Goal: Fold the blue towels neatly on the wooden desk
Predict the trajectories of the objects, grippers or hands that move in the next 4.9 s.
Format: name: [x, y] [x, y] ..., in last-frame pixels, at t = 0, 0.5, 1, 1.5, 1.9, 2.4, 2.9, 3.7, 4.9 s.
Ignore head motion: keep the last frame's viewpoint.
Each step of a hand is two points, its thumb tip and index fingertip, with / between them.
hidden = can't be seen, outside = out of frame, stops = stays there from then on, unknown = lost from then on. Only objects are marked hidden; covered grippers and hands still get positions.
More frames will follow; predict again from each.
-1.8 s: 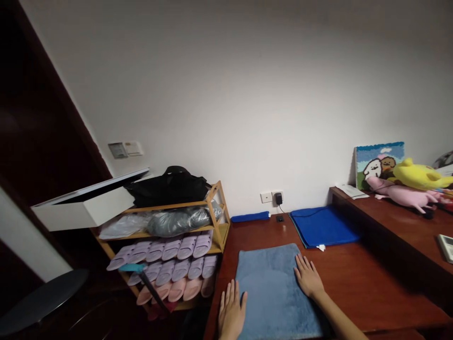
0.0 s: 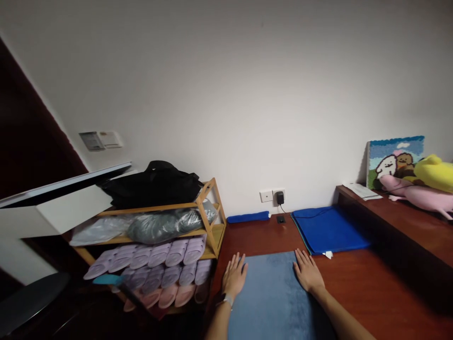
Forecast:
left hand: [248, 265]/[246, 255] [254, 261]/[250, 249] [260, 264]/[257, 253] [245, 264]/[241, 254] [279, 265]/[279, 253] [246, 268]/[242, 256] [242, 264]/[239, 255] [240, 297]/[237, 280] [257, 314]/[252, 291]
right hand: [295, 263]/[296, 251] [294, 263]/[295, 251] [295, 263]/[296, 251] [295, 263]/[296, 251] [295, 263]/[295, 250] [295, 263]/[296, 251] [295, 263]/[295, 250] [295, 263]/[296, 251] [303, 298]/[303, 279]

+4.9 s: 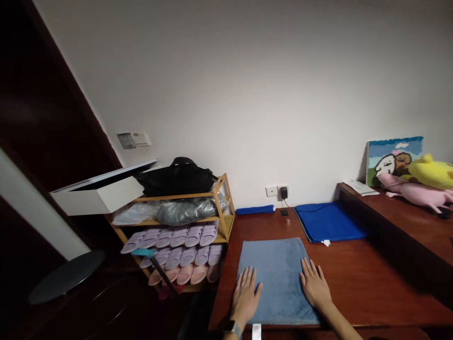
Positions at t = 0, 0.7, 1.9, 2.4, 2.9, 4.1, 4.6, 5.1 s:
left hand: [261, 284]/[258, 268] [244, 319]/[244, 296] [254, 326]/[252, 302] unknown
right hand: [300, 274]/[301, 261] [307, 311]/[304, 291] [311, 321]/[313, 299] [310, 319]/[309, 298] [311, 325]/[309, 303] [307, 316]/[306, 291] [306, 314]/[302, 293] [305, 297]/[304, 283]

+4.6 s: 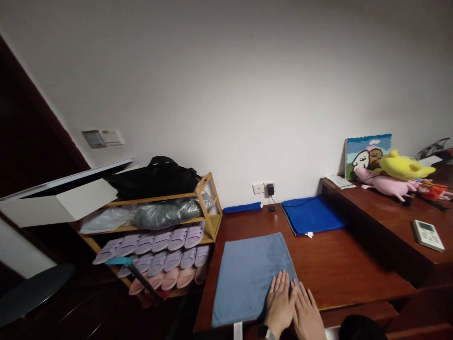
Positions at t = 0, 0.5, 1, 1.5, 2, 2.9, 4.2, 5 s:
left hand: [292, 289]/[288, 273] [232, 289]/[226, 276] [262, 274]/[257, 260] [252, 268]/[246, 258] [232, 275]/[227, 263] [245, 254]/[240, 246] [269, 242]/[266, 234] [269, 250]/[267, 240]
right hand: [292, 304]/[288, 285] [290, 289]/[290, 275] [284, 270]/[284, 257] [285, 269]/[285, 256] [282, 255]/[283, 245] [283, 255]/[283, 245] [280, 245]/[278, 236] [280, 245]/[279, 236]

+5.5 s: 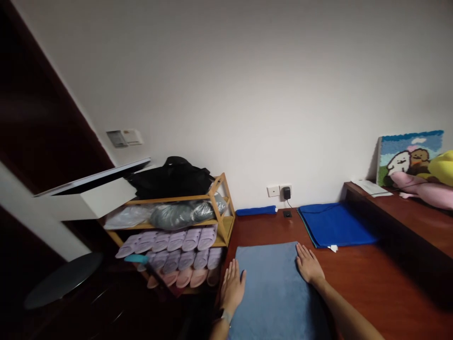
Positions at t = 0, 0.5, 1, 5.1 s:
light blue-grey towel: [273, 287] [273, 287] [273, 287] [248, 313]
left hand: [242, 273]/[237, 261] [244, 269]/[239, 258] [283, 289]/[279, 271] unknown
right hand: [298, 257]/[296, 245] [300, 282]/[301, 267] [300, 283]/[300, 267] [312, 308]/[302, 298]

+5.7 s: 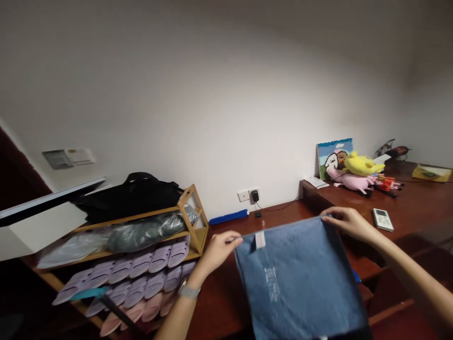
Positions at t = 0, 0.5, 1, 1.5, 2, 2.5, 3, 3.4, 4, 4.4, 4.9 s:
light blue-grey towel: [297, 280] [299, 217] [304, 250] [305, 259] stops
left hand: [241, 238]/[242, 239] [272, 236]/[275, 235] [279, 284]/[283, 284] [282, 299]/[284, 302] [280, 259]/[279, 250] [277, 238]/[275, 231] [277, 239]/[272, 231] [297, 294]/[295, 269] [300, 296]/[299, 270] [299, 296]/[297, 270] [279, 301]/[282, 283]
right hand: [322, 217]/[320, 217] [340, 214]/[338, 214] [351, 264]/[348, 263] [347, 267]/[341, 265] [322, 258]/[319, 249] [311, 231]/[310, 225] [315, 234]/[315, 226] [342, 273]/[335, 258] [343, 283]/[335, 265] [341, 277]/[333, 262] [343, 275]/[338, 263]

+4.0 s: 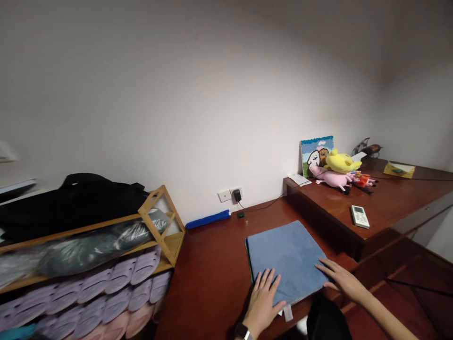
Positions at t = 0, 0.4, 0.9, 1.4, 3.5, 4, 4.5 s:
light blue-grey towel: [287, 262] [287, 262] [286, 263] [283, 257] [277, 215] stops
rolled royal blue towel: [208, 219] [208, 219] [208, 219] [208, 219] [208, 219] [206, 223] [200, 228]
left hand: [282, 305]/[280, 277] [281, 305]/[279, 276] [259, 311]/[263, 291] [261, 302]/[263, 285] [196, 303]/[196, 288] unknown
right hand: [324, 285]/[316, 267] [322, 279]/[315, 264] [324, 276]/[319, 264] [323, 268]/[318, 259] [270, 232]/[266, 226] [224, 222]/[224, 220] [218, 228]/[221, 231]

